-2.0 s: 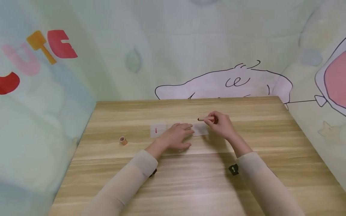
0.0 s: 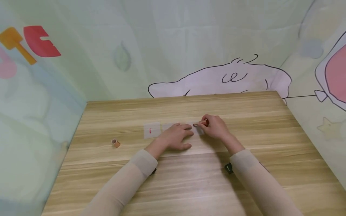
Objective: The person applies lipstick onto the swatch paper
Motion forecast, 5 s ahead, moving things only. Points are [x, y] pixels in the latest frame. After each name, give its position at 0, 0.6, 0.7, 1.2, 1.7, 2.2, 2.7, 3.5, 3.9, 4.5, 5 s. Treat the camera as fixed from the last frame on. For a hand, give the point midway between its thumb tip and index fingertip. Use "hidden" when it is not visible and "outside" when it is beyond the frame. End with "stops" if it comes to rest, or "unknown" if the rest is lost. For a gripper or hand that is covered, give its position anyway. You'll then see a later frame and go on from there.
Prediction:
red lipstick in rose-gold tube: [201, 124] [203, 128] [203, 128] [207, 124] [202, 124] [200, 123] [194, 124] [184, 128] [183, 129] stops
left hand: [186, 139] [186, 138] [186, 138] [182, 132] [174, 124] [171, 124] [172, 127] [171, 127] [171, 129] [171, 131] [169, 132]
right hand: [193, 124] [195, 128] [195, 127] [198, 124] [194, 125] [192, 124] [186, 125] [176, 130] stops

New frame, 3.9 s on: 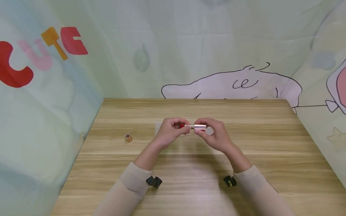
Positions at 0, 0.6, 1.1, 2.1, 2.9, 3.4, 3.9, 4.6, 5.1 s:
red lipstick in rose-gold tube: [195, 127] [193, 128] [194, 127] [193, 129] [187, 131] [188, 129] [194, 126] [196, 124] [197, 123]
left hand: [184, 127] [184, 128] [182, 129] [181, 130] [174, 130] [144, 127] [123, 132] [122, 137] [125, 135]
right hand: [188, 129] [188, 127] [187, 129] [187, 128] [180, 132] [183, 130] [188, 127] [190, 126] [191, 125]

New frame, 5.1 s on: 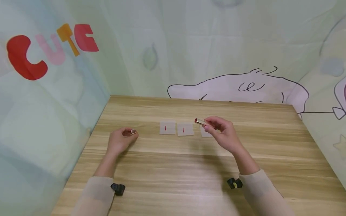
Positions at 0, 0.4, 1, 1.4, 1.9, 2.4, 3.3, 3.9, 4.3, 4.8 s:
red lipstick in rose-gold tube: [204, 123] [206, 121] [210, 117] [211, 115] [208, 118] [201, 123] [197, 127] [204, 129] [213, 126] [222, 127]
rose-gold lipstick cap: [133, 132] [140, 122] [154, 114] [160, 116] [171, 119] [180, 124] [184, 126] [197, 125] [211, 121] [223, 122]
left hand: [130, 132] [138, 123] [151, 116] [158, 117] [169, 121] [179, 127] [182, 128] [193, 126] [206, 123] [217, 124]
right hand: [197, 125] [200, 123] [204, 119] [205, 117] [201, 120] [193, 126] [187, 129] [192, 130] [202, 128] [212, 128]

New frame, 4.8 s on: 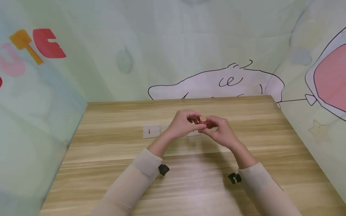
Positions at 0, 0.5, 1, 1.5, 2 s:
red lipstick in rose-gold tube: [203, 125] [206, 125] [210, 126] stops
rose-gold lipstick cap: [203, 121] [206, 121] [210, 122] stops
left hand: [198, 123] [201, 124] [205, 125] stops
right hand: [193, 127] [196, 126] [201, 126] stops

